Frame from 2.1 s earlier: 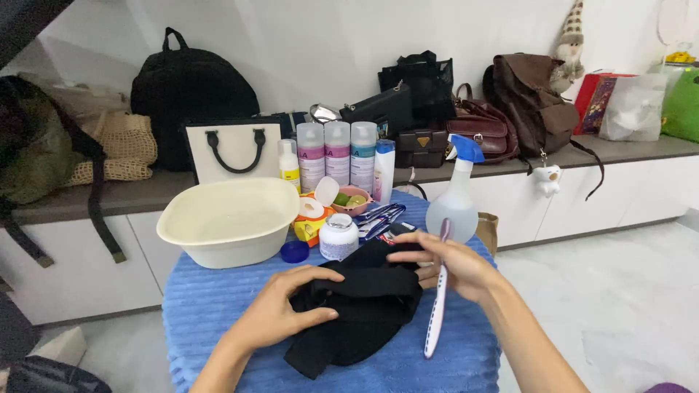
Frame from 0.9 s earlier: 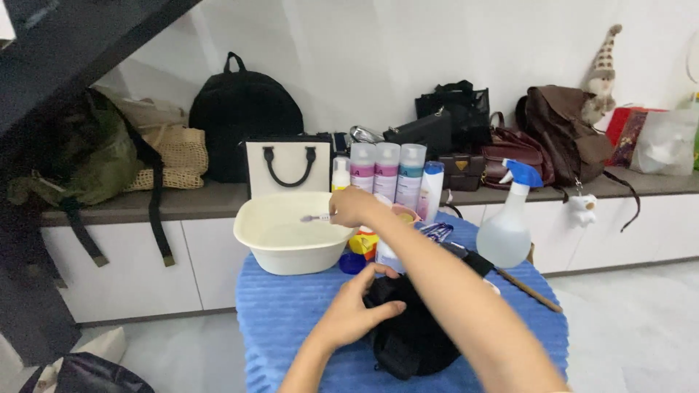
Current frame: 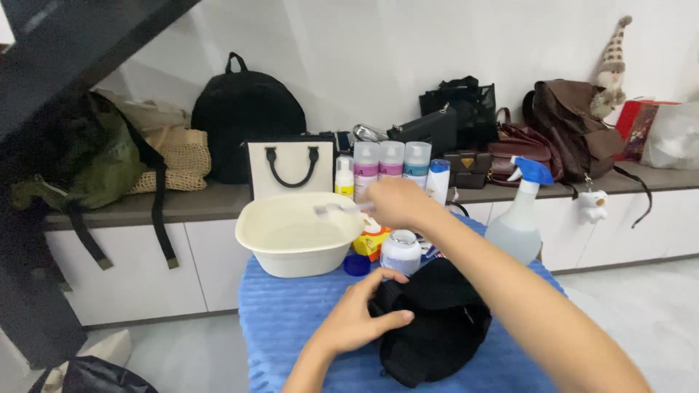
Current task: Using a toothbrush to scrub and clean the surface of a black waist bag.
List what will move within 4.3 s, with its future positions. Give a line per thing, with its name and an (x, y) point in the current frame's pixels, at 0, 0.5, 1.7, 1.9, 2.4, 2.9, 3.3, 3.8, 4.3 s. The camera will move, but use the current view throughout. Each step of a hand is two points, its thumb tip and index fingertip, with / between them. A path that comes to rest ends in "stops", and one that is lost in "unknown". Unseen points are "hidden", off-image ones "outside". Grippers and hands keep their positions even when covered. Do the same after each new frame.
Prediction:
purple and white toothbrush: (360, 207) (386, 239) (425, 327) (426, 323) (431, 331) (417, 318) (445, 290) (441, 287) (419, 322)
left hand: (409, 315)/(406, 285) (413, 323)/(400, 280) (399, 325)/(404, 294) (399, 322)/(405, 290) (397, 326)/(403, 292) (399, 325)/(402, 295) (399, 331)/(406, 297) (392, 324)/(399, 296) (388, 318)/(394, 291)
right hand: (375, 210)/(358, 203) (392, 249)/(379, 239) (451, 353)/(435, 321) (452, 345)/(434, 317) (463, 358)/(442, 325) (445, 341)/(428, 313) (469, 317)/(457, 291) (464, 313)/(453, 287) (452, 348)/(432, 314)

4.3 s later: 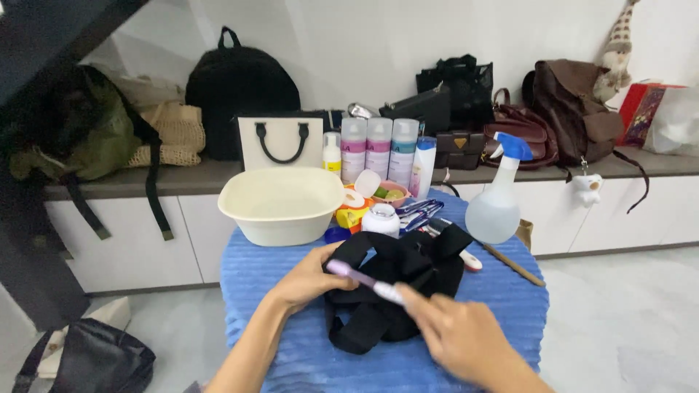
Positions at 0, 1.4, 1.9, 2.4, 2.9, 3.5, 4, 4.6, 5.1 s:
black waist bag: (391, 284) (387, 290) (389, 292) (395, 291) (380, 294) (387, 290) (380, 297) (405, 276) (412, 273)
purple and white toothbrush: (386, 290) (416, 209) (393, 195) (398, 207) (318, 192) (322, 194) (378, 210) (430, 311) (411, 297)
left hand: (355, 286)/(363, 261) (341, 242)/(350, 255) (341, 250)/(346, 260) (362, 289)/(357, 270) (342, 271)/(348, 261) (351, 274)/(361, 256) (345, 267)/(352, 272) (340, 196)/(409, 226) (334, 197)/(409, 230)
right hand: (416, 315)/(398, 283) (431, 231)/(416, 227) (407, 217)/(397, 211) (395, 213)/(388, 209) (312, 191)/(322, 197) (338, 195)/(325, 193) (388, 230)/(384, 210) (455, 332)/(438, 299) (440, 316)/(414, 284)

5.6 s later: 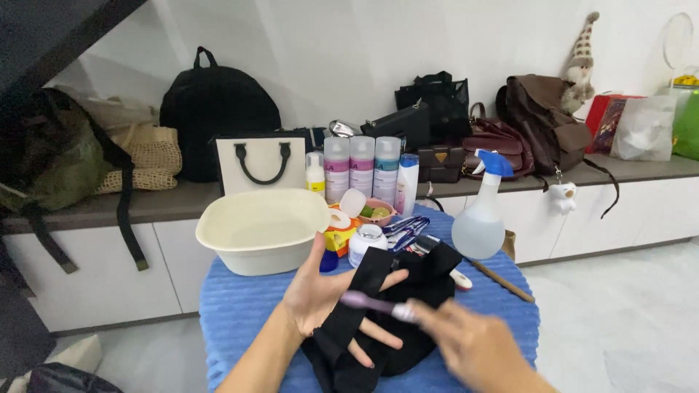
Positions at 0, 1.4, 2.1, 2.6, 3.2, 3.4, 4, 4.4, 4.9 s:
black waist bag: (391, 319) (386, 327) (384, 325) (393, 324) (370, 331) (373, 330) (391, 318) (377, 316) (380, 315)
purple and white toothbrush: (402, 312) (422, 282) (426, 282) (450, 259) (404, 265) (403, 267) (417, 241) (315, 214) (302, 225)
left hand: (316, 229)/(402, 264) (304, 231)/(389, 257) (307, 233)/(385, 256) (310, 238)/(392, 267) (345, 302)/(360, 317) (349, 300)/(371, 311) (373, 260)/(394, 277) (370, 281)/(368, 288) (383, 276)/(379, 294)
right hand: (435, 329)/(409, 303) (443, 306)/(427, 275) (444, 303)/(428, 273) (456, 280)/(451, 255) (407, 318)/(397, 294) (409, 316)/(397, 284) (410, 240)/(403, 238) (315, 213)/(313, 211) (312, 216)/(325, 223)

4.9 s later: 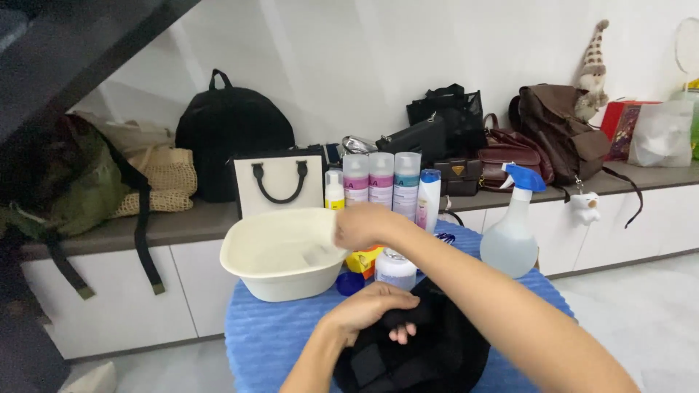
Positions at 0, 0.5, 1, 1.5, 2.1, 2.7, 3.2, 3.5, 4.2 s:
purple and white toothbrush: (331, 247) (358, 249) (457, 355) (440, 330) (441, 329) (431, 326) (415, 337) (432, 335) (435, 332)
left hand: (421, 301)/(418, 320) (411, 330)/(419, 320) (425, 298)/(430, 312) (418, 283)/(433, 289) (404, 274)/(417, 277) (403, 286)/(416, 272) (385, 263)/(424, 275) (395, 273)/(412, 270) (395, 273)/(404, 267)
right hand: (341, 238)/(355, 244) (372, 248)/(357, 245) outside/(452, 336) (452, 384)/(441, 327) (458, 377)/(440, 325) (452, 378)/(431, 325) (449, 384)/(417, 338) (461, 373)/(431, 330) (474, 369)/(437, 328)

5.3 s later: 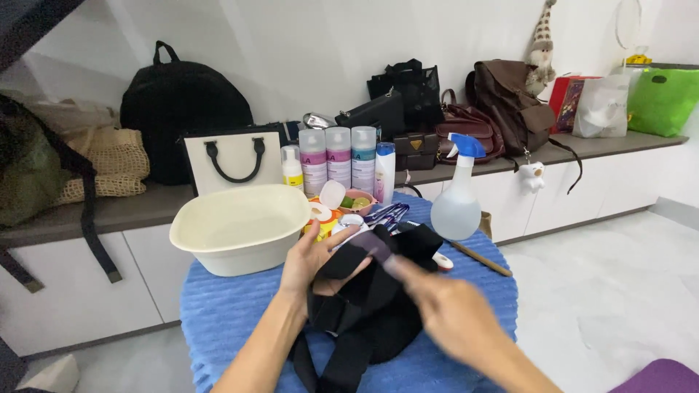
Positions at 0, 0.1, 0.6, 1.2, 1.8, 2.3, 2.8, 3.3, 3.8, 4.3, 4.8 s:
black waist bag: (374, 303) (380, 303) (375, 308) (383, 303) (376, 308) (376, 306) (377, 305) (381, 305) (372, 310) (359, 315) (368, 305)
purple and white toothbrush: (393, 265) (430, 232) (403, 232) (427, 217) (395, 236) (416, 224) (412, 232) (471, 195) (287, 213) (275, 224) (295, 196)
left hand: (314, 219)/(362, 226) (342, 243)/(356, 222) (353, 258)/(354, 233) (371, 300)/(357, 279) (307, 231)/(300, 251) (306, 231)/(298, 246) (313, 237)/(315, 242) (377, 275)/(354, 285) (362, 267)/(355, 280) (362, 258)/(364, 273) (361, 265)/(361, 292)
right hand: (415, 293)/(387, 259) (440, 256)/(432, 226) (399, 259)/(396, 241) (417, 239)/(419, 243) (385, 262)/(384, 241) (392, 272)/(398, 239) (400, 263)/(408, 257) (463, 221)/(442, 231) (289, 214)/(293, 208) (281, 220)/(283, 214) (306, 199)/(296, 192)

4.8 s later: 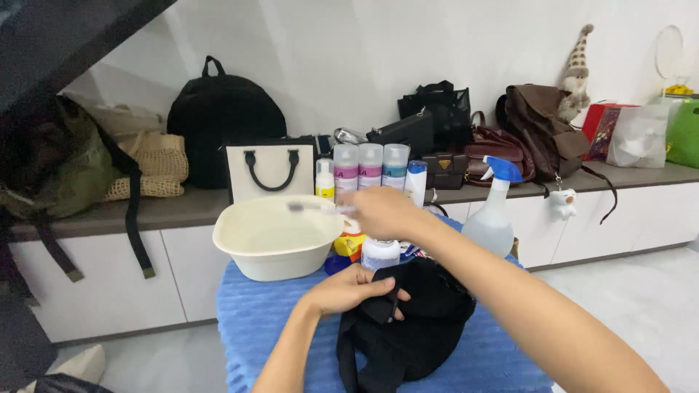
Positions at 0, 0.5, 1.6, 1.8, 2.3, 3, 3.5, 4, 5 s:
purple and white toothbrush: (339, 210) (432, 323) (433, 341) (431, 321) (419, 325) (434, 323) (450, 301) (443, 311) (449, 311)
left hand: (403, 282)/(401, 309) (386, 267)/(408, 280) (387, 270)/(408, 290) (387, 271)/(408, 290) (387, 270)/(409, 287) (368, 247)/(416, 267) (385, 262)/(416, 288) (388, 271)/(405, 281) (386, 265)/(406, 273)
right hand: (350, 213)/(339, 205) (452, 345)/(433, 316) (450, 359)/(431, 333) (451, 341)/(435, 314) (441, 346)/(426, 320) (465, 340)/(440, 318) (474, 322)/(456, 295) (472, 332)/(446, 309) (473, 333)/(453, 303)

